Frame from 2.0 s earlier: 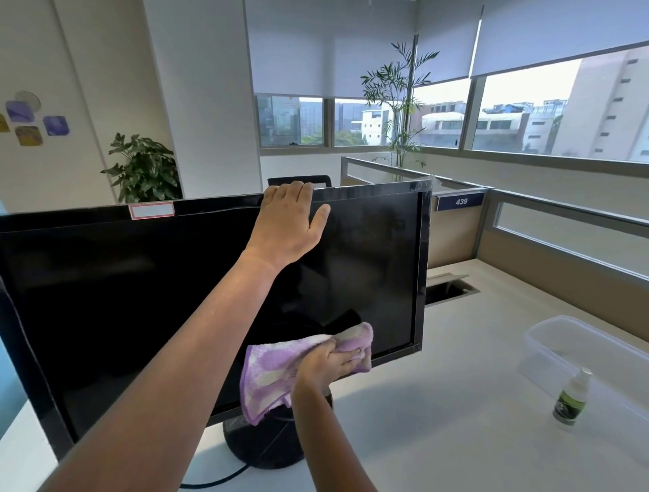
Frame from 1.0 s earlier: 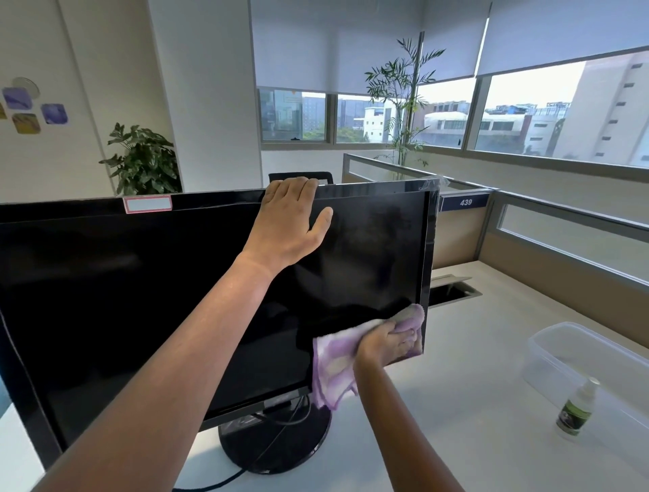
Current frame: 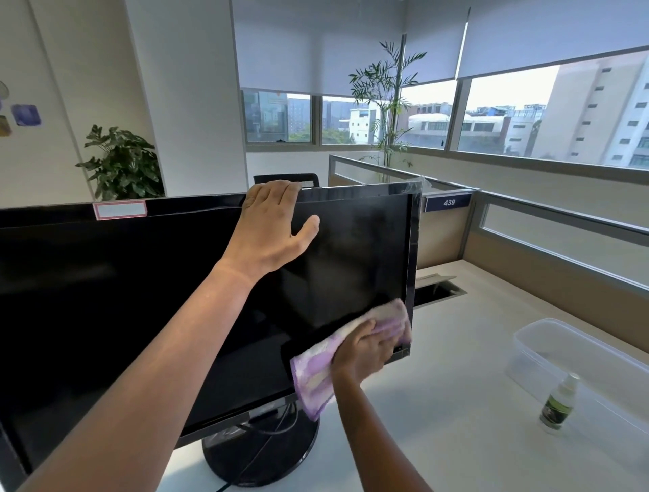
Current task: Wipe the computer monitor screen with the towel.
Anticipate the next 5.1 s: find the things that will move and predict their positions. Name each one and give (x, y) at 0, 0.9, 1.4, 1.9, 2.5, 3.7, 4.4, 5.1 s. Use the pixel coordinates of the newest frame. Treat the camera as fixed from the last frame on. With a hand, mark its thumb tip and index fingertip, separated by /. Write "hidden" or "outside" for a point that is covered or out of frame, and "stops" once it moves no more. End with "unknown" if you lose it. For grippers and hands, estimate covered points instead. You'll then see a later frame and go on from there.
purple and white patterned towel: (343, 353) (300, 317) (372, 283) (290, 324) (363, 316) (150, 308) (261, 300) (65, 348)
left hand: (315, 217)/(299, 186) (316, 208)/(300, 185) (316, 208)/(299, 185) (311, 207)/(297, 185) (315, 210)/(299, 185) outside outside outside
right hand: (373, 319)/(399, 324) (246, 294)/(252, 265) (375, 244)/(402, 230) (249, 292)/(269, 253) (345, 294)/(361, 262) (93, 284)/(129, 238) (264, 254)/(304, 244) outside

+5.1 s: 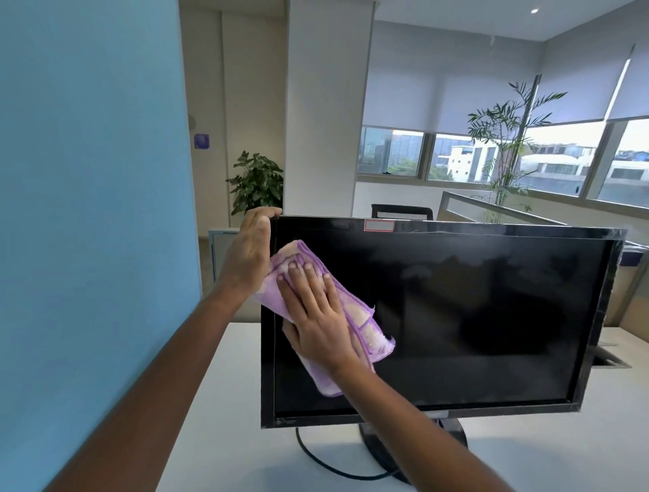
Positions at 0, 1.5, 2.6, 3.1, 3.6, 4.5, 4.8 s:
purple and white patterned towel: (324, 317) (419, 422) (522, 433) (592, 444) (544, 437) (552, 481) (532, 477)
left hand: (264, 216)/(280, 208) (271, 356)/(261, 331) (383, 482)/(373, 436) (419, 476)/(406, 437) (426, 480)/(408, 440) (542, 397)/(514, 379) (537, 399)/(519, 392)
right hand: (288, 310)/(286, 273) (380, 432)/(357, 410) (486, 429)/(461, 408) (570, 457)/(542, 417) (531, 453)/(505, 419) (557, 438)/(537, 415) (545, 450)/(535, 373)

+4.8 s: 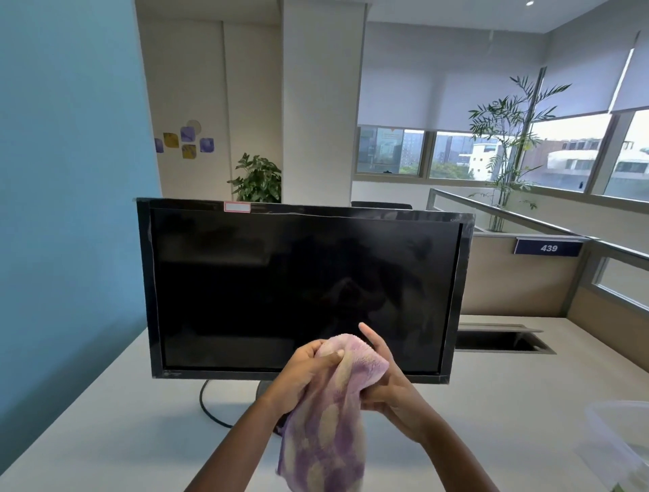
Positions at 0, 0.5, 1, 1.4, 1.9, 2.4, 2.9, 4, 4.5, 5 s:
purple and white patterned towel: (330, 414) (278, 384) (256, 384) (266, 385) (270, 392) (248, 366) (226, 280) (205, 272) (223, 266) (231, 282)
left hand: (346, 352)/(348, 350) (290, 323)/(288, 320) (239, 312)/(233, 318) (244, 326)/(225, 339) (281, 344)/(268, 331) (242, 281)/(254, 287) (175, 216)/(184, 208) (132, 191)/(163, 195) (138, 196)/(165, 198) (212, 203)/(227, 194)
right hand: (350, 395)/(352, 331) (311, 356)/(311, 337) (303, 353)/(320, 346) (301, 337)/(308, 359) (283, 321)/(273, 330) (242, 339)/(279, 288) (223, 263)/(236, 222) (195, 251)/(202, 218) (227, 235)/(261, 223) (210, 256)/(215, 229)

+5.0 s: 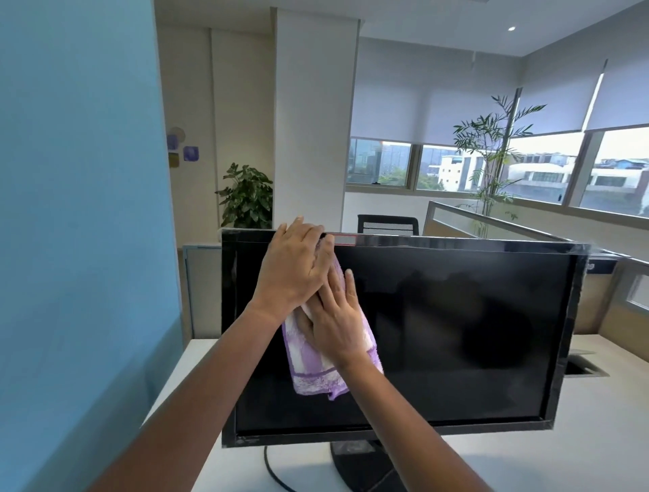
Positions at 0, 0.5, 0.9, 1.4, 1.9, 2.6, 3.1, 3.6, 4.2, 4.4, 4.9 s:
purple and white patterned towel: (329, 330) (485, 318) (518, 327) (384, 334) (285, 376) (375, 373) (276, 409) (364, 419) (494, 413) (519, 429) (523, 465)
left hand: (328, 240)/(324, 225) (414, 246)/(399, 232) (406, 252)/(397, 235) (328, 252)/(321, 228) (281, 259)/(278, 231) (221, 362)/(217, 331) (236, 381)/(220, 352) (318, 414)/(284, 383) (421, 436)/(382, 405) (426, 437)/(387, 422) (439, 449)/(396, 422)
right hand: (299, 298)/(303, 265) (468, 291)/(483, 259) (530, 294)/(559, 280) (370, 310)/(394, 280) (249, 354)/(245, 329) (380, 349)/(408, 333) (239, 414)/(252, 370) (339, 422)/(329, 387) (480, 414)/(488, 389) (499, 430)/(517, 394) (516, 450)/(523, 426)

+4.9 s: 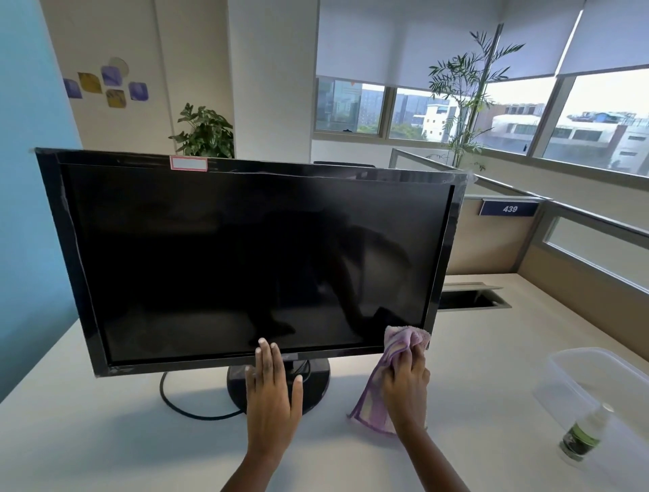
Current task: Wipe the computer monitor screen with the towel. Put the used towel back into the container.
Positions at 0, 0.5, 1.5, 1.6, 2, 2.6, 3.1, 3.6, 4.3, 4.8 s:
purple and white patterned towel: (393, 379) (379, 410) (372, 420) (360, 416) (363, 413) (415, 416) (491, 391) (566, 393) (601, 376) outside
left hand: (299, 367)/(275, 347) (372, 349)/(372, 347) (367, 329)/(365, 331) (365, 333)/(365, 328) (361, 339)/(354, 337) (381, 324)/(411, 336) (470, 315)/(482, 328) (526, 312)/(549, 325) (604, 289)/(579, 289) (628, 293)/(606, 299)
right hand: (390, 368)/(402, 348) (368, 382)/(369, 363) (381, 341)/(366, 343) (372, 340)/(355, 338) (363, 349)/(344, 340) (437, 378)/(427, 364) (516, 369)/(520, 342) (598, 345)/(564, 349) (594, 329)/(577, 315) outside

